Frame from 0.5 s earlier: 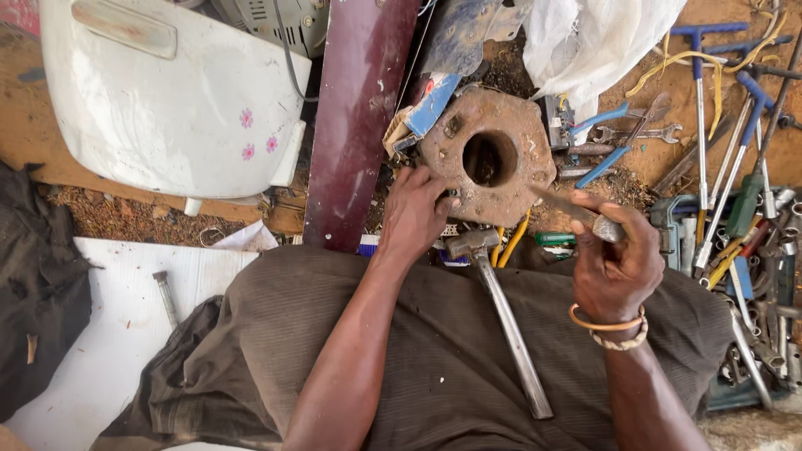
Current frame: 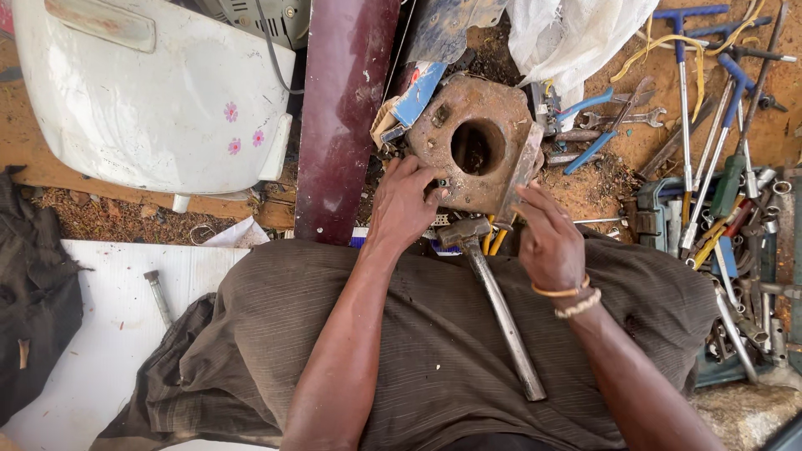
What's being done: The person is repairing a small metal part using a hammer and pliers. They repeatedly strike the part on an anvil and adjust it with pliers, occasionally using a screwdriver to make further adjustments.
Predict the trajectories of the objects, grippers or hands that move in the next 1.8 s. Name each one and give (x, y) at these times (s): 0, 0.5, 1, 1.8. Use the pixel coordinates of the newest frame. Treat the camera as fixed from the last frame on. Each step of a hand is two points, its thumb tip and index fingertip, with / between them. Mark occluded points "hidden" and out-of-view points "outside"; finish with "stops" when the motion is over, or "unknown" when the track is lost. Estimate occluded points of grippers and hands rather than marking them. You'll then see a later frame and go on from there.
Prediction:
metal-handled hammer: (493, 292) (492, 293) (479, 236) (512, 230)
right hand: (521, 221)/(513, 209) (484, 295)/(477, 286) (476, 279)/(504, 229) (499, 275)/(530, 227)

